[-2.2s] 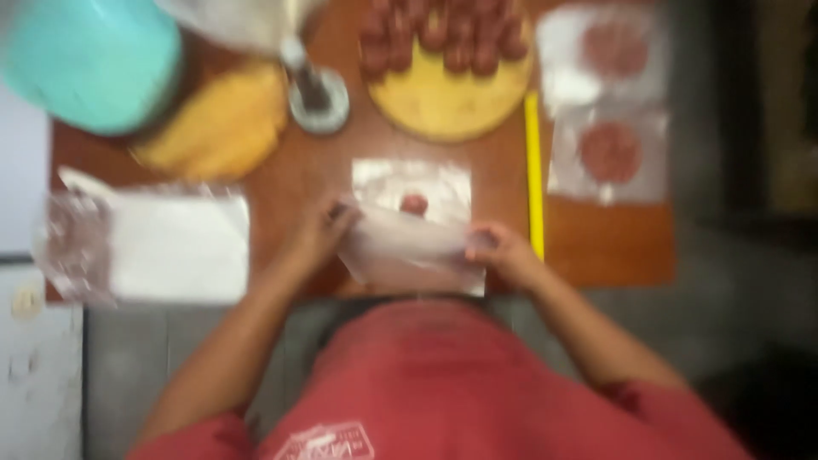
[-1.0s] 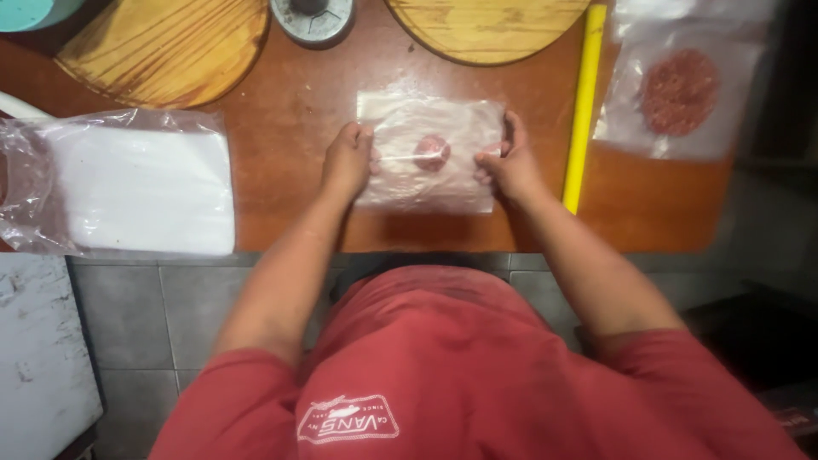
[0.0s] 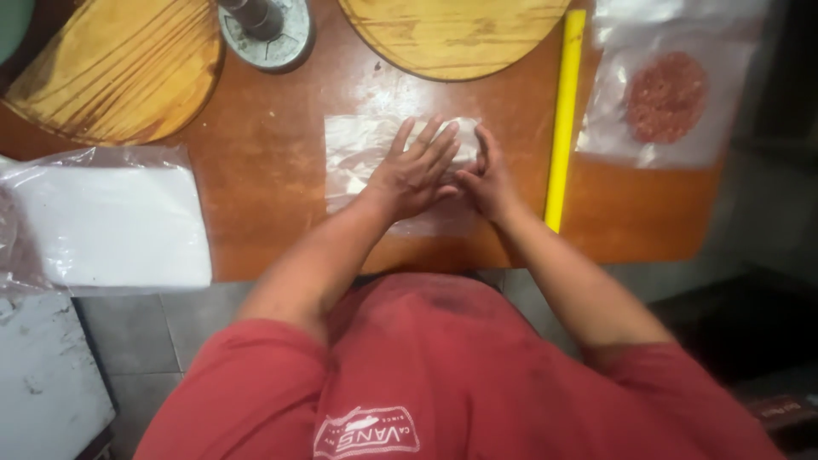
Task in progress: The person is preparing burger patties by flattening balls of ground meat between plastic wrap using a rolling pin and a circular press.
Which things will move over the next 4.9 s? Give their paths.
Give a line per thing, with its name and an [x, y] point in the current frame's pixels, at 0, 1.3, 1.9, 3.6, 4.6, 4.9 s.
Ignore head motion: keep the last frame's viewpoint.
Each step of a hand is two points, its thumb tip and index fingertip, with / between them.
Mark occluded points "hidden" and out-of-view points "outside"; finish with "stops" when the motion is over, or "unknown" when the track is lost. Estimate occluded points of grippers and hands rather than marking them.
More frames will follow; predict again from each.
yellow rolling pin: [564, 124] [555, 152] [478, 197] stops
round metal burger press: [266, 28] [266, 28] [266, 28] hidden [375, 171] [373, 186]
clear plastic sheet: [403, 172] [374, 179] stops
left hand: [455, 191]/[453, 141] [422, 200]/[412, 140] [375, 209]/[380, 171] unknown
right hand: [460, 176]/[479, 128] [544, 221]/[560, 198] [404, 211]/[387, 177] [489, 196]/[483, 182] [443, 214]/[438, 194] [378, 178]/[382, 148]

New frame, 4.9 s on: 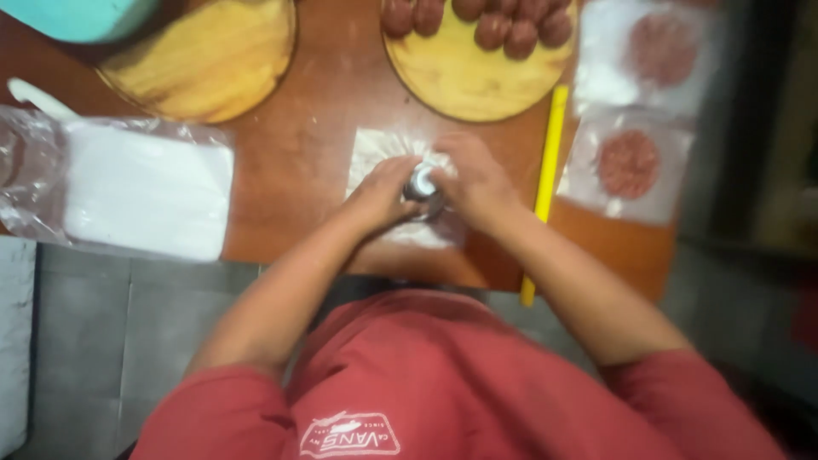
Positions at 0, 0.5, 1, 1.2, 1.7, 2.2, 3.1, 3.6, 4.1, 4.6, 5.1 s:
round metal burger press: [423, 188] [426, 187] [429, 186] [415, 209] [403, 199] [393, 191] [401, 188] [397, 187] [394, 185] [393, 194] [393, 203]
left hand: [417, 207]/[414, 161] [471, 224]/[518, 149] [469, 242]/[484, 220] [456, 264]/[471, 242] [446, 208]/[468, 155] [442, 240]/[455, 211] [448, 231]/[452, 213] [446, 195]/[469, 146] [431, 194]/[424, 166] [436, 218]/[460, 162] [432, 254]/[444, 221]
right hand: [433, 177]/[438, 155] [386, 199]/[378, 151] [381, 168]/[381, 125] [381, 164]/[383, 121] [395, 221]/[404, 185] [395, 225]/[410, 192] [386, 178]/[420, 151] [389, 154]/[430, 134] [430, 164]/[459, 151] [417, 208]/[423, 193] [406, 163]/[421, 154]

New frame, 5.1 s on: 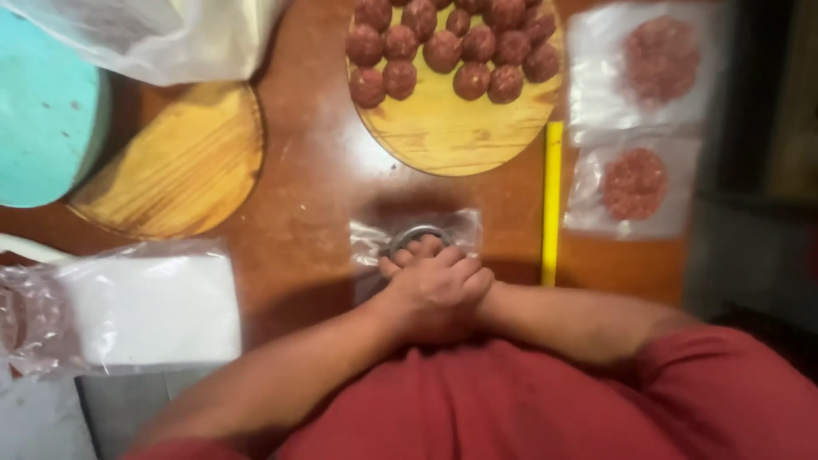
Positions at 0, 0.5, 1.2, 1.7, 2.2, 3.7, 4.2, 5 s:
round metal burger press: [421, 243] [410, 234] [393, 219] hidden hidden hidden [323, 191] [323, 191]
clear plastic sheet: [415, 249] [415, 249] [415, 249] [415, 249] [415, 249] [415, 249] [424, 273] [429, 267]
left hand: [478, 306]/[485, 270] [460, 239]/[470, 201] [458, 208]/[425, 182] [463, 290]/[477, 246] [460, 270]/[442, 240] unknown
right hand: [424, 193]/[436, 179] [423, 218]/[447, 191] [403, 274]/[385, 250] [360, 257]/[353, 233] [414, 304]/[401, 272] [489, 254]/[499, 242] [485, 240]/[495, 241] [485, 238]/[493, 238]

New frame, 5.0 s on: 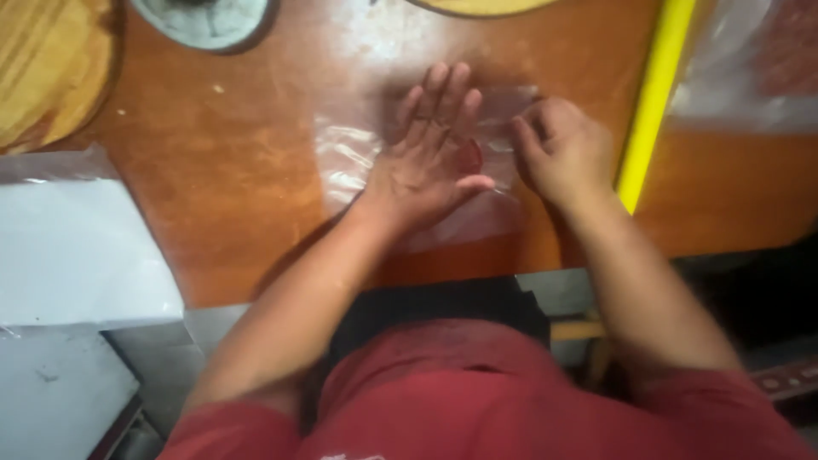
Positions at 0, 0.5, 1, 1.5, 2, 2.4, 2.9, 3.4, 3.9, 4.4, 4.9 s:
ground meat portion: [460, 156] [460, 156] [460, 156] [460, 156] [460, 156] [460, 156] [460, 156] [460, 156] [460, 156] [440, 192] [456, 187]
clear plastic sheet: [424, 164] [424, 164] [424, 164] [424, 164] [424, 164] [426, 162] [401, 173] [399, 179] [410, 191] [401, 230] [448, 224]
clear plastic sheet: [424, 164] [424, 164] [424, 164] [424, 164] [424, 164] [424, 164] [424, 164] [424, 164] [424, 164] [442, 183] [455, 188]
left hand: [499, 183]/[474, 93] [499, 179]/[488, 91] [485, 184]/[453, 87] [512, 168]/[499, 84] [512, 178]/[507, 97] [406, 206]/[398, 155] [421, 214]/[410, 159] [424, 212]/[413, 167] [390, 200]/[324, 151] [387, 177]/[308, 118] [374, 240]/[368, 230]
right hand: [518, 120]/[531, 119] [516, 120]/[528, 119] [522, 121]/[533, 120] [523, 117]/[533, 114] [519, 122]/[532, 119] [513, 139]/[530, 131] [478, 210]/[492, 208] [468, 263]/[482, 256] [469, 251]/[466, 194] [478, 285]/[462, 274] [539, 235]/[523, 207]

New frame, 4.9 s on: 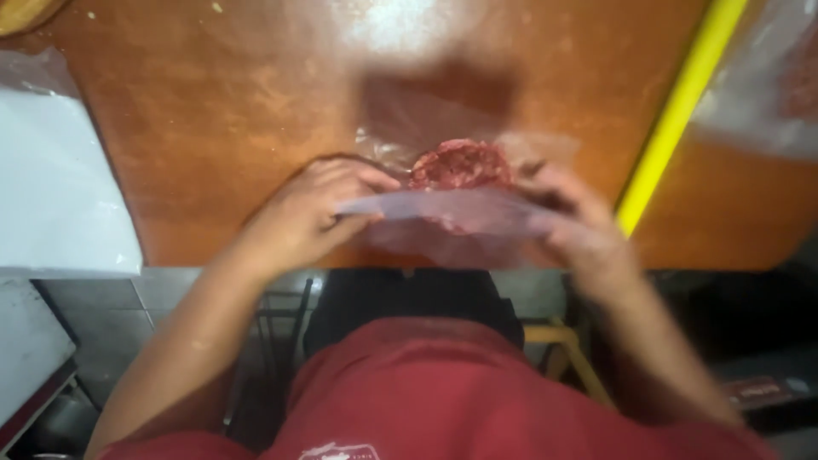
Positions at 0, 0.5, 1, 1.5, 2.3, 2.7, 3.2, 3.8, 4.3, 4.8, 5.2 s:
yellow rolling pin: [675, 118] [675, 118] [675, 118] [675, 118] [647, 143] [672, 155] [542, 117] [476, 171] [465, 160] [469, 145] [474, 132]
ground meat portion: [461, 179] [461, 179] [461, 179] [461, 179] [431, 154] [390, 163] [457, 143] [454, 151] stops
clear plastic sheet: [454, 215] [459, 314] [468, 182] [465, 178] [426, 151] [398, 152] [470, 139] [462, 133] stops
clear plastic sheet: [460, 176] [460, 176] [460, 176] [460, 176] [428, 152] [399, 152] [470, 139] [462, 133] stops
left hand: [373, 224]/[369, 213] [387, 303]/[390, 292] [388, 163]/[374, 142] [424, 176]/[422, 128] [444, 185]/[417, 98] [373, 253]/[362, 211] [491, 210]/[499, 157] [394, 162]/[356, 80] [390, 135]/[356, 49] [388, 125]/[361, 32] [372, 86]/[362, 40]
right hand: [544, 235]/[531, 204] [576, 320]/[558, 312] [551, 169]/[596, 121] [537, 175]/[583, 118] [613, 198]/[655, 161] [636, 255]/[647, 228] [606, 223]/[625, 191] [540, 188]/[561, 143] [568, 130]/[595, 94] [575, 115]/[596, 88] [596, 91]/[609, 76]

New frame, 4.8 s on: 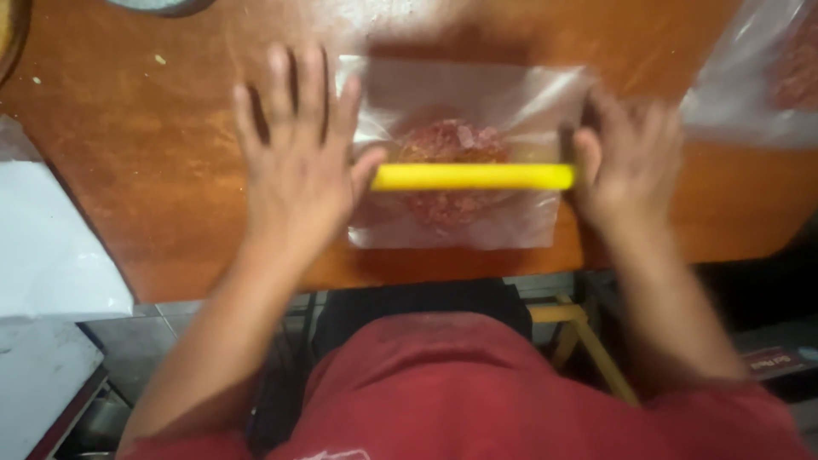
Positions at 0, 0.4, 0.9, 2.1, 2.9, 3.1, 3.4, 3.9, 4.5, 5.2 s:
yellow rolling pin: [468, 176] [472, 164] [472, 152] [460, 192] [459, 253] [483, 170] [676, 130] [632, 102] [623, 121] [623, 121]
ground meat portion: [451, 170] [451, 170] [451, 170] [451, 170] [451, 170] [451, 170] [461, 185] [443, 194] [433, 195] [434, 196]
clear plastic sheet: [460, 153] [460, 153] [460, 153] [460, 153] [460, 153] [460, 153] [460, 166] [439, 176] [432, 174] [440, 164]
clear plastic sheet: [460, 153] [460, 153] [460, 153] [460, 153] [460, 153] [460, 153] [459, 166] [436, 179] stops
left hand: [383, 157]/[346, 68] [363, 122]/[348, 79] [344, 96]/[340, 64] [382, 200]/[334, 127] [347, 262]/[361, 240] [387, 247]/[402, 229] [445, 229]/[494, 200] [452, 246]/[446, 187] [419, 222]/[423, 161] [424, 228]/[423, 163]
right hand: [578, 134]/[600, 100] [600, 108]/[613, 89] [626, 72]/[626, 53] [552, 163]/[589, 98] [554, 246]/[555, 210] [612, 231]/[621, 207] [643, 226]/[664, 202] [669, 204]/[696, 185] [531, 133]/[553, 116] [537, 131]/[551, 127]

